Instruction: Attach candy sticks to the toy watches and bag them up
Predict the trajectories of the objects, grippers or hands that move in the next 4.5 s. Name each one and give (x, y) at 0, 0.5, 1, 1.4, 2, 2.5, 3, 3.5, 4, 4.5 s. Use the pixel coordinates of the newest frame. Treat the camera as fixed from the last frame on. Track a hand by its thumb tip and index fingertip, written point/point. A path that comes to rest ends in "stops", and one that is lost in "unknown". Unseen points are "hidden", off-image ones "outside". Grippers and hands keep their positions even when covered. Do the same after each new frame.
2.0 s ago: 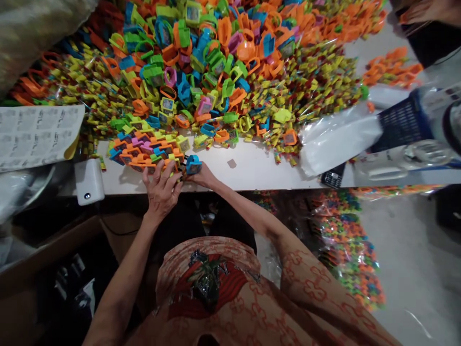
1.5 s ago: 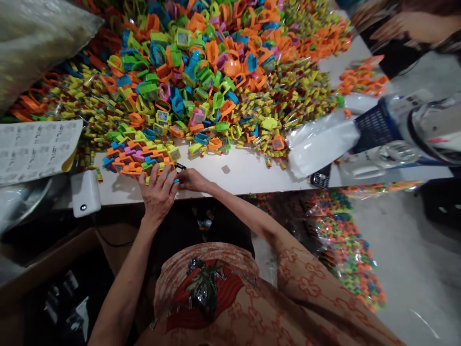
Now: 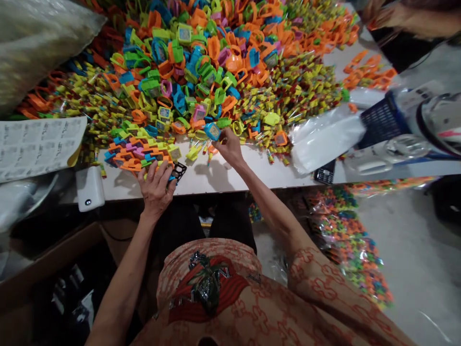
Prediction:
black tray of colourful toy watches: (143, 158) (145, 156) (139, 155) (140, 159) (141, 152) (138, 149) (138, 156) stops
blue toy watch: (212, 132) (185, 165) (173, 172) hidden hidden hidden hidden hidden hidden hidden
orange toy watch: (212, 149) (212, 149) (212, 149) (210, 149) (176, 149) (165, 149) hidden hidden hidden hidden
yellow toy watch: (193, 153) (193, 153) (193, 153) (193, 153) (193, 153) (193, 153) (193, 146) (193, 142) (191, 147) (189, 155)
right hand: (212, 144)/(213, 142) (177, 176)/(179, 172) (179, 182)/(172, 179) (211, 158)/(214, 157) (177, 172)/(179, 171) (177, 175)/(175, 175) (200, 144)/(193, 142) (201, 143)/(196, 143) (193, 160)/(191, 154) (200, 164)/(197, 162)

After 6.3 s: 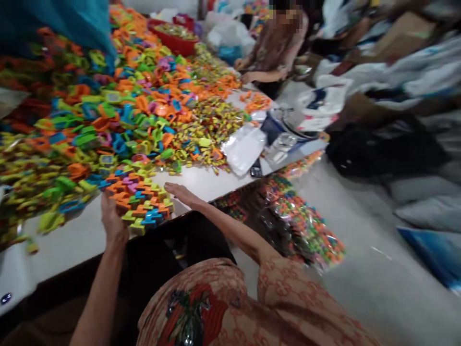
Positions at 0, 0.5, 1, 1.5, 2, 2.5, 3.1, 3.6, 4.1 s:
clear plastic bag: hidden (242, 147) (232, 147) (209, 147) (187, 196) (189, 202) (163, 172) (89, 94) (89, 145)
right hand: (163, 186)/(161, 185) (235, 137)/(238, 144) unknown

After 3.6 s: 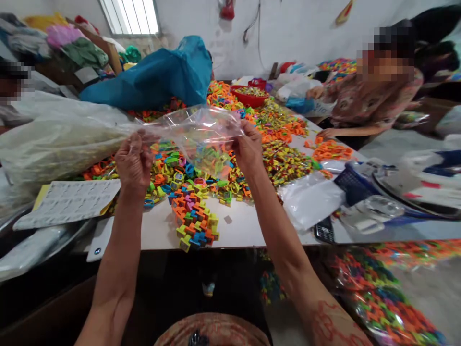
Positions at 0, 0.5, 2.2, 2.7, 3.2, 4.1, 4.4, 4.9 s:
black tray of colourful toy watches: (193, 218) (193, 218) (194, 307) (190, 307) (190, 284) (191, 286) (194, 292) (212, 285)
clear plastic bag: (198, 135) (177, 161) (191, 224) (190, 229) (192, 230) (194, 233) (196, 245) (206, 260)
left hand: (143, 136)/(146, 138) (164, 185)/(160, 185) unknown
right hand: (225, 131)/(223, 133) (201, 174)/(207, 173) (213, 243)/(217, 247) (216, 252)/(215, 252) (216, 275)/(218, 283) (216, 271)/(213, 277) (228, 299)/(226, 303) (239, 329)/(241, 333)

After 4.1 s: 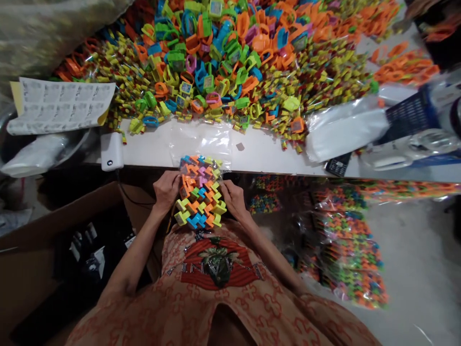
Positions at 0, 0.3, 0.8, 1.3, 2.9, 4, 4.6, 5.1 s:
black tray of colourful toy watches: (200, 192) (203, 196) (214, 190) (273, 205) (297, 209) hidden hidden hidden
clear plastic bag: (202, 152) (204, 164) (214, 175) (267, 196) (294, 209) hidden hidden hidden
green toy watch: hidden hidden hidden hidden hidden (219, 126) (212, 149) (213, 157)
yellow-wrapped candy stick: hidden hidden hidden hidden hidden (229, 131) (221, 144) (222, 152)
left hand: (180, 176)/(181, 177) (176, 203)/(182, 202) unknown
right hand: (222, 185)/(218, 190) (230, 205)/(227, 207) (238, 220)/(238, 223) (290, 225)/(283, 228) (284, 213)/(276, 218) (229, 133)/(229, 132) (221, 143)/(219, 146) (223, 145)/(221, 152)

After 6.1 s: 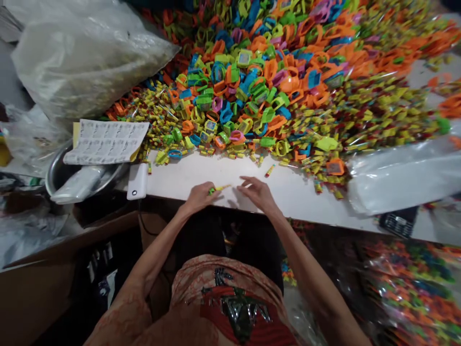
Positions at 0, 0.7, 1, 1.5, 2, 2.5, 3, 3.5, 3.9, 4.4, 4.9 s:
yellow-wrapped candy sticks: (269, 171) (266, 171) (258, 177) (239, 179) (227, 175) (233, 174) (252, 171) (252, 173) (249, 174) (250, 180) (250, 185)
green toy watch: hidden hidden hidden hidden hidden hidden hidden hidden (219, 141) (229, 182) (232, 187)
left hand: (217, 192)/(211, 194) (205, 155)/(209, 151) (208, 161)/(211, 161) (215, 171)/(214, 166) (227, 173)/(222, 172) (236, 175)/(233, 181) (230, 161)/(232, 160) (218, 142)/(219, 141) (222, 148)/(218, 148) (234, 183)/(230, 183) (233, 187)/(231, 187)
right hand: (241, 185)/(242, 181) (264, 176)/(265, 173) (258, 179)/(259, 179) (238, 179)/(245, 177) (228, 176)/(221, 170) (231, 176)/(234, 180) (240, 168)/(245, 173) (243, 174)/(246, 177) (240, 172)/(245, 176) (236, 179)/(243, 183) (238, 184)/(245, 189)

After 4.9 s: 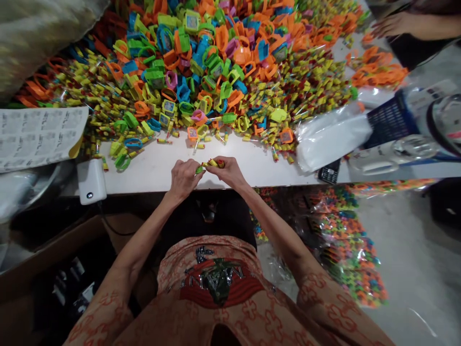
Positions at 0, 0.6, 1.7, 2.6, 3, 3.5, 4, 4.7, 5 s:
yellow-wrapped candy sticks: (213, 163) (213, 168) (216, 145) (216, 155) (210, 164) (214, 166) (216, 170) (208, 181) hidden
orange toy watch: (192, 136) (192, 136) (192, 136) (199, 162) (195, 167) (197, 173) (201, 178) (199, 189) (155, 161)
left hand: (201, 170)/(199, 171) (203, 181)/(201, 180) (177, 135)/(174, 137) (207, 171)/(200, 161) (209, 171)/(198, 166) (207, 172)/(200, 173) (208, 178)/(203, 177) (203, 189)/(200, 190) (160, 160)/(156, 156)
right hand: (202, 165)/(211, 170) (209, 179)/(213, 179) (207, 151)/(213, 154) (203, 159)/(204, 158) (199, 166)/(200, 165) (202, 169)/(207, 169) (205, 173)/(208, 175) (202, 189)/(206, 190) (200, 139)/(202, 144)

